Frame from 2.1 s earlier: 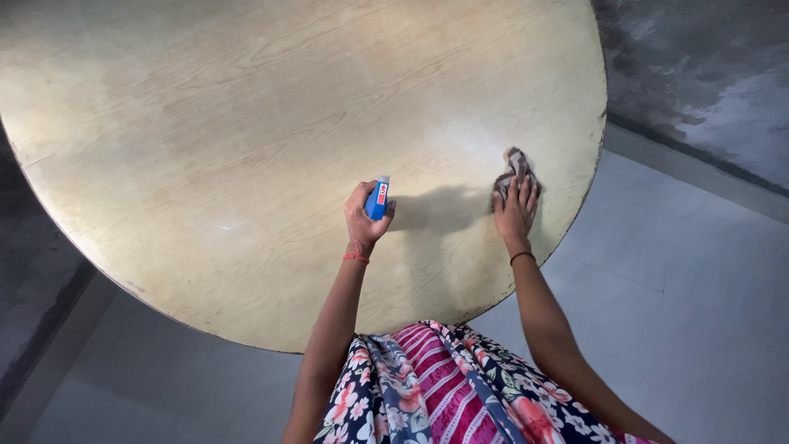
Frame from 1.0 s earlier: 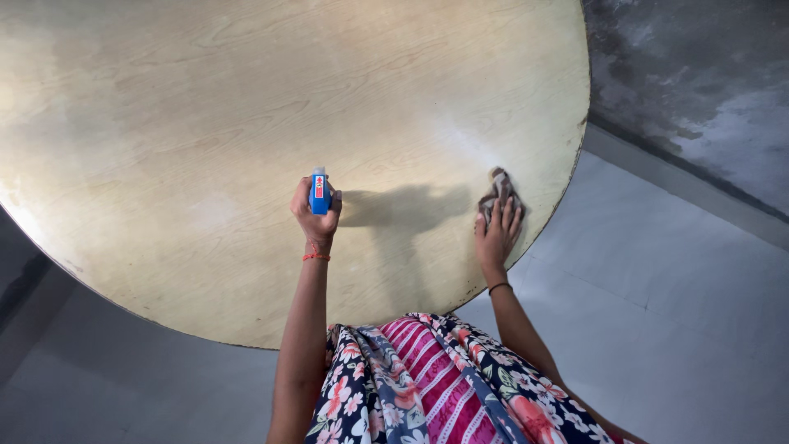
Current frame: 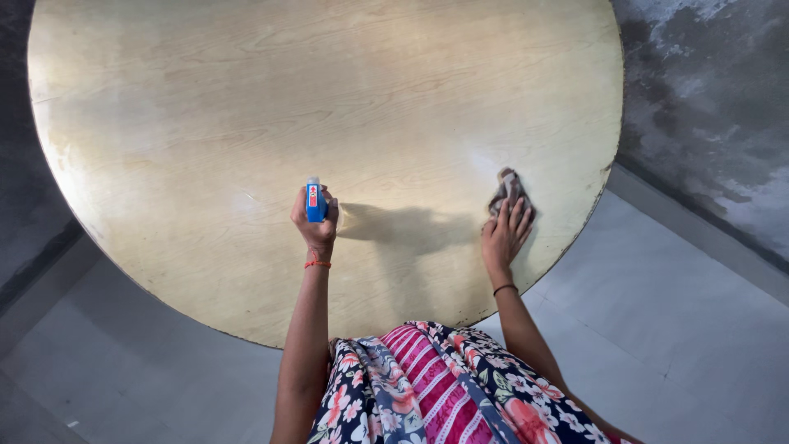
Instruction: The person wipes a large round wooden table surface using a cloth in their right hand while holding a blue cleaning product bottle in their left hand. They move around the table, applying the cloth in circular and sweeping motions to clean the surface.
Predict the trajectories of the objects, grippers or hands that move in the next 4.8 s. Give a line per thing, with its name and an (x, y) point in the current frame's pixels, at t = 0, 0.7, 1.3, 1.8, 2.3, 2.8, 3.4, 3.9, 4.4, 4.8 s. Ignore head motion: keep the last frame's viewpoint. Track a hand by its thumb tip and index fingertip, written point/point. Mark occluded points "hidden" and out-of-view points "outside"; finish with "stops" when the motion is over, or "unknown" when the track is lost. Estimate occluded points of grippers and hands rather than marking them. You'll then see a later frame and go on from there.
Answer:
spray bottle with blue top: (314, 202) (314, 202) (347, 201) (387, 200) (386, 201) (383, 200) (384, 199) (386, 198) (388, 199) (396, 196)
brown and grey cloth: (509, 195) (506, 143) (483, 215) (545, 185) (499, 199) (567, 160) (502, 188) (536, 229) (521, 196) (522, 222)
left hand: (335, 198)/(325, 193) (339, 200)/(320, 183) (364, 198)/(356, 185) (401, 199)/(397, 189) (399, 199)/(394, 187) (397, 199)/(391, 187) (400, 196)/(392, 186) (401, 195)/(393, 185) (402, 197)/(394, 185) (411, 195)/(402, 183)
right hand: (493, 219)/(506, 201) (493, 165)/(505, 146) (465, 242)/(471, 219) (529, 206)/(539, 190) (479, 224)/(486, 203) (552, 180)/(566, 164) (486, 212)/(496, 190) (515, 250)/(528, 232) (510, 217)/(520, 197) (492, 248)/(505, 227)

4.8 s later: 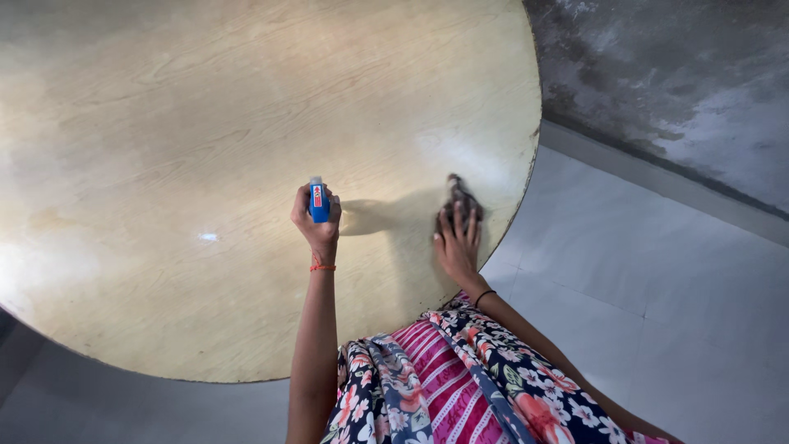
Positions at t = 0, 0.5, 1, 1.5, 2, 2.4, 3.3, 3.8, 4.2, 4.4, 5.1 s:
spray bottle with blue top: (318, 202) (353, 191) (355, 191) (355, 190) (354, 191) (353, 192) (348, 185) (338, 164) (335, 173) (343, 187) (306, 242)
brown and grey cloth: (460, 201) (474, 118) (424, 157) (442, 84) (464, 151) (450, 112) (390, 131) (392, 132) (390, 130) (391, 134) (310, 162)
left hand: (333, 198)/(322, 188) (368, 184)/(356, 173) (368, 182)/(355, 173) (369, 178)/(355, 172) (366, 180)/(353, 173) (366, 181)/(353, 174) (363, 172)/(346, 171) (353, 158)/(341, 157) (349, 163)/(337, 163) (353, 173)/(335, 172) (311, 225)/(301, 229)
right hand: (438, 233)/(445, 209) (462, 145)/(465, 123) (418, 197)/(414, 174) (438, 111)/(436, 90) (452, 188)/(453, 165) (443, 146)/(444, 123) (395, 164)/(387, 143) (396, 164)/(387, 142) (396, 164)/(388, 142) (398, 170)/(389, 147) (326, 188)/(309, 172)

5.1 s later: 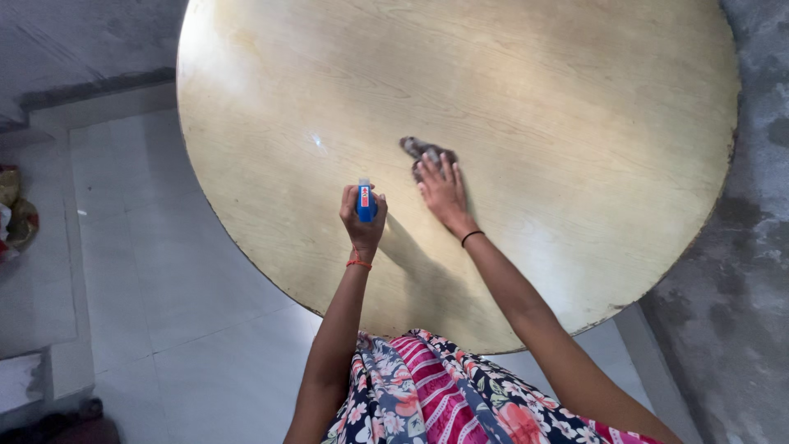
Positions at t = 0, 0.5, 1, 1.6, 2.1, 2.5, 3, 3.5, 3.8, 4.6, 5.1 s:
spray bottle with blue top: (365, 202) (368, 206) (369, 213) (368, 211) (320, 199) (273, 213) (289, 210) (274, 198) (284, 202) (315, 206) (313, 203)
brown and grey cloth: (427, 157) (457, 186) (440, 89) (460, 182) (454, 150) (387, 223) (381, 147) (339, 172) (345, 122) (405, 187) (500, 237)
left hand: (380, 195)/(371, 191) (383, 198)/(373, 185) (384, 201)/(374, 189) (384, 202)/(371, 187) (340, 191)/(336, 192) (290, 203)/(283, 198) (306, 205)/(296, 201) (291, 196)/(287, 187) (301, 202)/(293, 190) (333, 205)/(321, 185) (332, 204)/(317, 189)
right hand: (419, 184)/(418, 162) (431, 218)/(440, 195) (434, 113)/(438, 93) (434, 209)/(449, 188) (437, 181)/(448, 157) (375, 261)/(373, 235) (374, 177)/(377, 153) (335, 208)/(326, 187) (347, 149)/(341, 127) (389, 205)/(392, 187) (484, 257)/(497, 236)

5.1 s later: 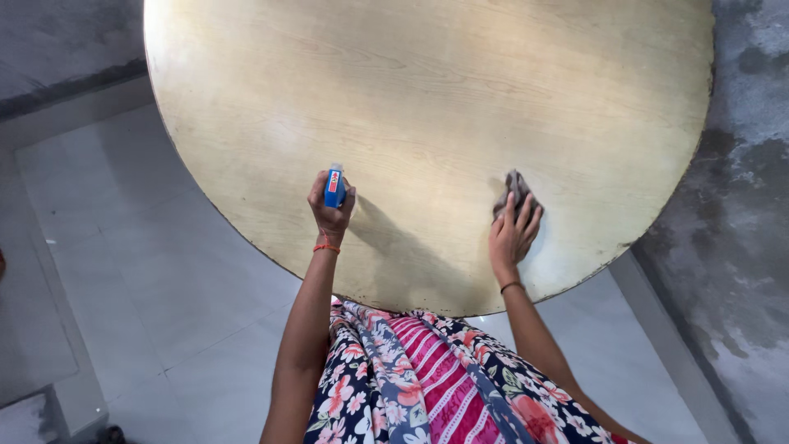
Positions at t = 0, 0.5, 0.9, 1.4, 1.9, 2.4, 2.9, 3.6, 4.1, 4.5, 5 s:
spray bottle with blue top: (334, 187) (349, 198) (354, 207) (354, 207) (332, 196) (270, 160) (235, 135) (242, 117) (245, 122) (244, 116) (278, 86)
brown and grey cloth: (514, 196) (443, 184) (520, 199) (425, 180) (448, 197) (339, 165) (360, 140) (315, 63) (218, 52) outside (334, 70)
left hand: (354, 186)/(337, 173) (367, 196)/(354, 184) (373, 204)/(359, 191) (372, 200)/(358, 194) (344, 188)/(329, 186) (285, 153)/(268, 151) (253, 130)/(235, 121) (255, 110)/(239, 94) (257, 114)/(240, 93) (258, 107)/(240, 91) (295, 82)/(276, 61)
right hand: (501, 217)/(511, 195) (436, 199)/(430, 179) (513, 219)/(520, 200) (422, 200)/(412, 182) (440, 222)/(439, 200) (340, 190)/(326, 170) (348, 169)/(349, 145) (310, 89)/(307, 66) (227, 75)/(210, 58) (297, 11)/outside (323, 99)/(322, 76)

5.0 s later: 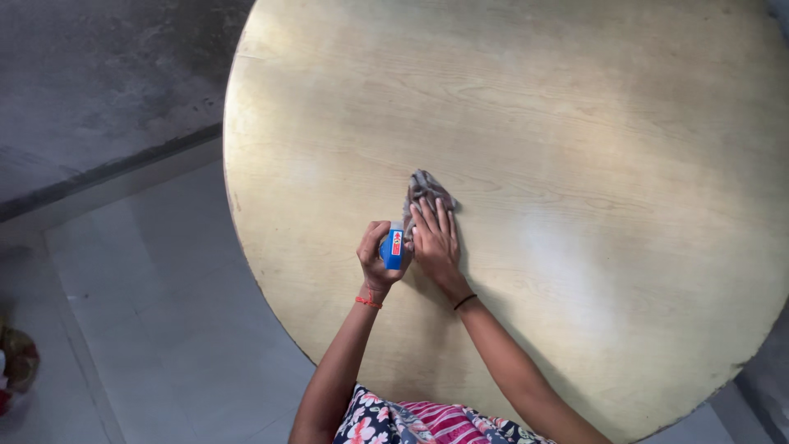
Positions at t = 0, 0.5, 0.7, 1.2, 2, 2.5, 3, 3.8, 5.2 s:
spray bottle with blue top: (392, 248) (393, 243) (404, 242) (462, 241) (454, 238) (454, 239) (457, 241) (480, 194) (485, 181)
brown and grey cloth: (428, 199) (536, 184) (518, 225) (509, 159) (517, 212) (583, 245) (511, 152) (471, 112) (593, 188)
left hand: (410, 241)/(391, 222) (413, 238)/(396, 218) (422, 238)/(407, 218) (474, 241)/(468, 218) (470, 241)/(463, 217) (469, 241)/(462, 217) (473, 243)/(466, 219) (490, 200)/(487, 174) (497, 189)/(492, 161)
right hand: (417, 230)/(415, 205) (519, 202)/(527, 183) (493, 243)/(507, 224) (502, 181)/(502, 160) (502, 239)/(505, 217) (556, 256)/(572, 242) (500, 174)/(503, 154) (468, 133)/(461, 113) (571, 200)/(584, 185)

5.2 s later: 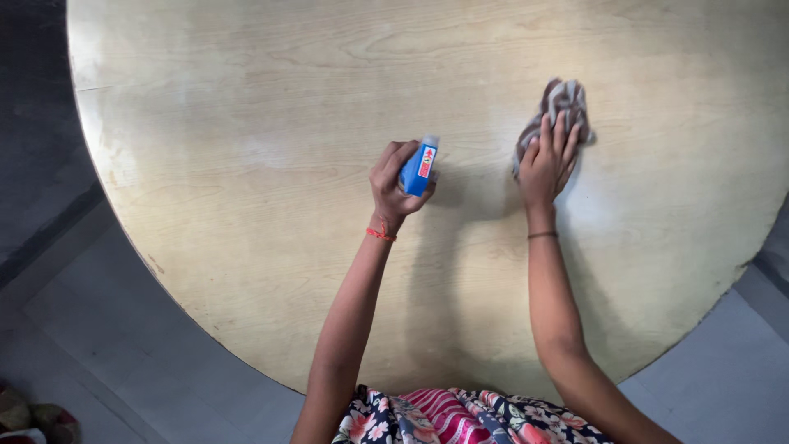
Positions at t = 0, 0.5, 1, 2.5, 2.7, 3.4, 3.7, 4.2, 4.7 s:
spray bottle with blue top: (418, 168) (412, 162) (429, 197) (588, 260) (603, 255) (645, 246) (660, 250) (651, 249) (651, 249)
brown and grey cloth: (556, 120) (482, 129) (545, 216) (667, 149) (719, 178) (690, 164) (722, 221) (674, 198) (736, 242)
left hand: (435, 172)/(418, 143) (429, 169)/(414, 142) (445, 202)/(430, 179) (602, 259)/(594, 239) (620, 252)/(610, 233) (665, 253)/(649, 221) (687, 251)/(675, 226) (670, 243)/(663, 227) (667, 249)/(663, 242)
right hand: (534, 141)/(545, 118) (465, 163)/(467, 136) (515, 240)/(530, 215) (645, 171)/(651, 147) (691, 198)/(700, 176) (671, 193)/(672, 168) (697, 243)/(707, 221) (654, 229)/(658, 203) (702, 258)/(721, 239)

